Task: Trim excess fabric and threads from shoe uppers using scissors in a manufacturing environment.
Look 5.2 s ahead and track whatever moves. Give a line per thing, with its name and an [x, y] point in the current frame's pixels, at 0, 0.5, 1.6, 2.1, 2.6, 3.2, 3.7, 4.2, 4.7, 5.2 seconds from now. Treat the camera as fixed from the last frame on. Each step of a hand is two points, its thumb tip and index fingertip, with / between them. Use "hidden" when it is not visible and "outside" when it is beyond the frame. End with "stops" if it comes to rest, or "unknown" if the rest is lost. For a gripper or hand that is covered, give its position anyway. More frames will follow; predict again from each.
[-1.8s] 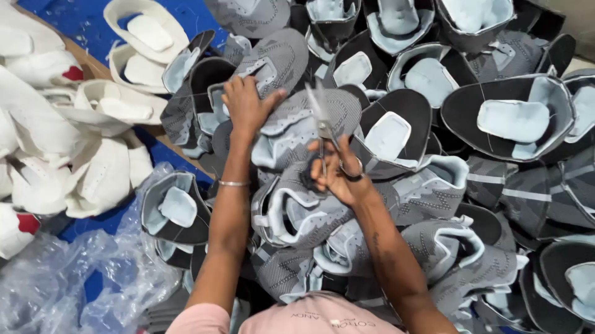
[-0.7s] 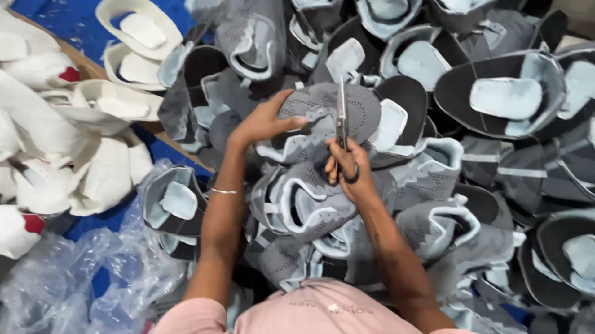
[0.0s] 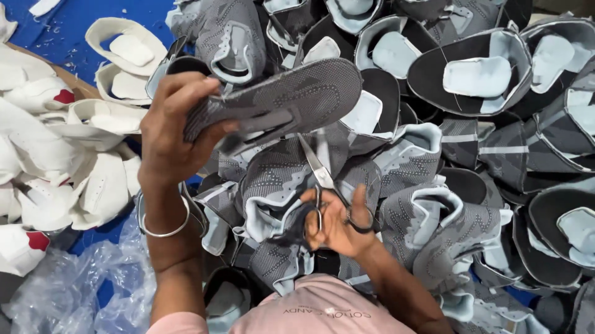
large metal scissors: [325, 183] [397, 146] [393, 170] [323, 223] [314, 224] [319, 222] [318, 213] [316, 212] [312, 210] [311, 212]
gray knit shoe upper: [274, 104] [309, 167] [275, 144] [285, 149] [279, 159] [273, 156] stops
left hand: [240, 124]/[209, 82] [290, 151]/[284, 112] [291, 167]/[283, 165] [298, 173]/[287, 169] [299, 160]/[298, 145] [293, 138]/[283, 136] [298, 161]/[292, 149] [296, 155]/[292, 152] [295, 154]/[288, 151] [293, 153]/[286, 152]
right hand: [364, 188]/[304, 199] [361, 174]/[359, 145] [362, 188]/[374, 177] [337, 236]/[317, 244] [318, 238]/[309, 248] [319, 242]/[312, 248] [341, 220]/[311, 233] [337, 220]/[309, 238] [332, 219]/[309, 233] [326, 221]/[308, 234]

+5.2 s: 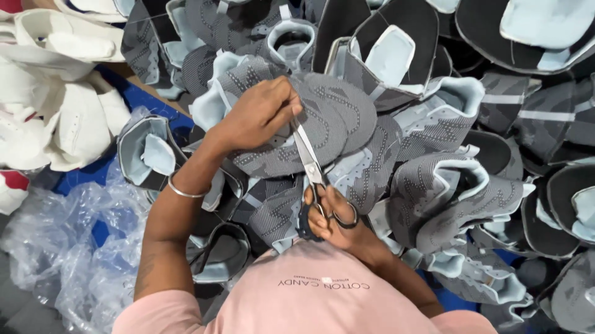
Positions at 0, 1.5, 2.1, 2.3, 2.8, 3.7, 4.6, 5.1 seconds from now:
large metal scissors: [314, 174] [369, 134] [351, 180] [322, 196] [315, 184] [320, 184] [351, 180] [354, 179]
gray knit shoe upper: [277, 119] [295, 141] [286, 138] [284, 136] [281, 135] [280, 128] [346, 107] [354, 115]
left hand: [297, 110]/[288, 107] [260, 82]/[247, 59] [301, 130]/[295, 126] [297, 120]/[284, 120] [285, 110]/[276, 111] [255, 135]/[246, 125] [285, 119]/[287, 78] [298, 122]/[307, 102]
right hand: [331, 186]/[310, 199] [334, 159]/[334, 156] [365, 212]/[334, 207] [345, 214]/[310, 221] [337, 197]/[306, 207] [322, 217]/[304, 202] [332, 202]/[355, 175] [342, 196]/[361, 194]

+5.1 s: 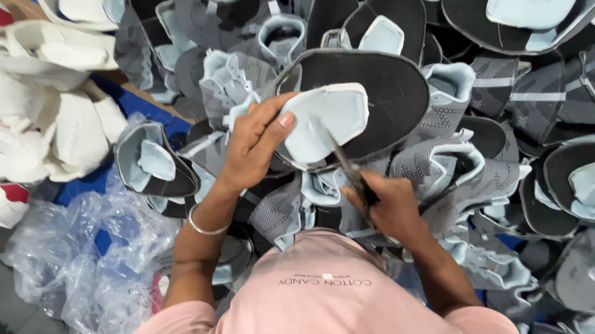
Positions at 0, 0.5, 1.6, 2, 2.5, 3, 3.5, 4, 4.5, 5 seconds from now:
large metal scissors: [353, 174] [359, 175] [335, 194] [332, 190] [349, 175] [438, 148] [397, 139] [401, 134] [389, 138] [393, 123]
gray knit shoe upper: [346, 109] [349, 116] [345, 115] [342, 118] [342, 107] [336, 120] [316, 141] [315, 135] [311, 123] [316, 117]
left hand: [290, 119]/[299, 99] [282, 113]/[296, 102] [273, 116]/[286, 108] [273, 118]/[287, 110] [293, 123]/[294, 103] [258, 119]/[267, 104] [260, 202]/[291, 201] [286, 186]/[288, 173] [324, 201]/[330, 188] [282, 167]/[289, 152]
right hand: [343, 192]/[361, 189] [347, 192]/[368, 171] [365, 221]/[325, 228] [347, 224]/[326, 225] [330, 198]/[359, 178] [375, 164]/[397, 140] [346, 161]/[352, 134] [358, 158]/[353, 148] [352, 145]/[355, 125] [354, 138]/[348, 126]

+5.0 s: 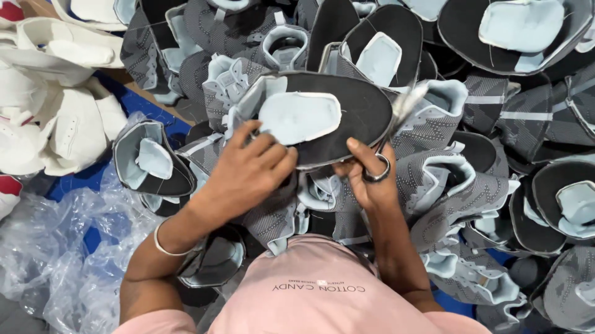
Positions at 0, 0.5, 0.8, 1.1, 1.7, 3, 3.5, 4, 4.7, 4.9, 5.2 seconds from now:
large metal scissors: [390, 128] [434, 163] [364, 187] [362, 139] [353, 159] [327, 166] [332, 168] [371, 125] [323, 188] [317, 187] [364, 163]
gray knit shoe upper: [316, 121] [257, 161] [246, 179] [271, 167] [238, 136] [247, 144] [263, 145] [269, 160] [254, 145] [253, 149] [243, 128]
left hand: [283, 167]/[290, 153] [225, 123]/[228, 136] [211, 131]/[213, 148] [269, 100]/[262, 78] [231, 132]/[218, 109] [241, 134]/[227, 106] [266, 143]/[259, 125] [285, 174]/[286, 156] [269, 160]/[267, 143] [271, 160]/[267, 143] [215, 113]/[209, 97]
right hand: [353, 141]/[347, 130] [395, 178]/[412, 160] [353, 219]/[370, 180] [327, 182]/[337, 158] [323, 187]/[333, 164] [323, 178]/[336, 166] [325, 180]/[341, 160] [333, 163]/[342, 143] [318, 224]/[314, 214] [300, 217]/[307, 207] [337, 192]/[345, 179]

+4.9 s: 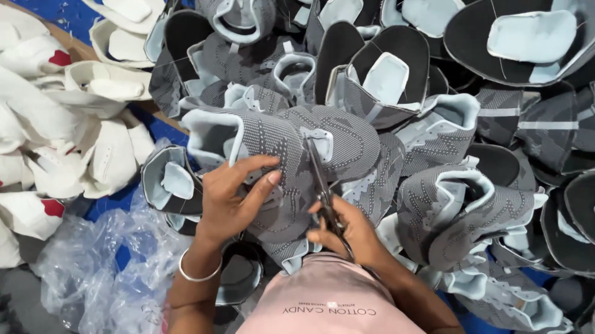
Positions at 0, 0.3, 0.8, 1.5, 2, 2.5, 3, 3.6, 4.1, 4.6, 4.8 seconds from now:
large metal scissors: [326, 202] [373, 179] [351, 178] [364, 140] [330, 164] [330, 183] [351, 170] [342, 172] [385, 151] [384, 126] [385, 153]
gray knit shoe upper: [258, 167] [250, 148] [233, 135] [290, 156] [321, 205] [271, 185] [280, 197] [231, 173] [291, 129] [349, 151] [303, 133]
left hand: [276, 177]/[272, 161] [222, 134]/[217, 119] [213, 127]/[204, 111] [254, 130]/[250, 107] [290, 151]/[287, 122] [274, 153]/[285, 152] [286, 148]/[283, 142] [289, 166]/[292, 148] [302, 187]/[312, 174] [318, 209]/[317, 180] [295, 176]/[292, 130]
right hand: [309, 233]/[316, 222] [346, 207]/[354, 194] [337, 193]/[356, 176] [329, 173]/[336, 154] [335, 207]/[327, 198] [318, 204]/[334, 193] [330, 188]/[348, 161] [326, 186]/[342, 159] [352, 180]/[357, 150] [369, 184]/[355, 174] [359, 177]/[360, 165]

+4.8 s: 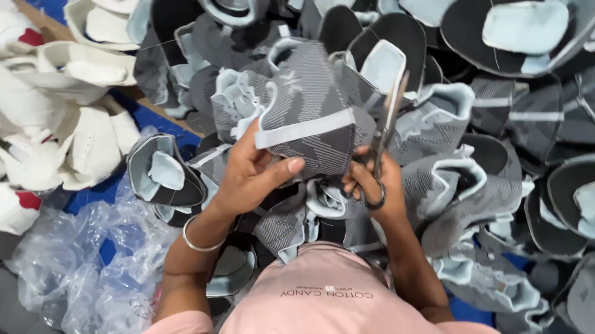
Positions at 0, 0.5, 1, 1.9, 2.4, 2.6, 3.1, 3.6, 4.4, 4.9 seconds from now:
large metal scissors: [381, 141] [369, 175] [353, 157] [421, 141] [417, 137] [413, 146] [396, 197] [391, 159] [363, 174] [373, 176]
gray knit shoe upper: [305, 116] [292, 108] [306, 114] [362, 144] [342, 140] [352, 137] [395, 129] [352, 111] [305, 89] [317, 96]
left hand: [296, 160]/[293, 112] [284, 156]/[273, 105] [298, 162]/[286, 114] [304, 147]/[303, 121] [303, 158]/[313, 148] [303, 144]/[290, 120] [328, 170]/[310, 144] [304, 147]/[299, 121] [279, 144]/[271, 107] [283, 145]/[279, 111]
right hand: [355, 164]/[356, 153] [343, 187]/[368, 158] [344, 170]/[362, 154] [398, 175]/[376, 129] [384, 176]/[383, 128] [379, 180]/[376, 123] [371, 181]/[370, 148] [358, 160]/[366, 144] [352, 187]/[370, 163] [372, 175]/[376, 158]

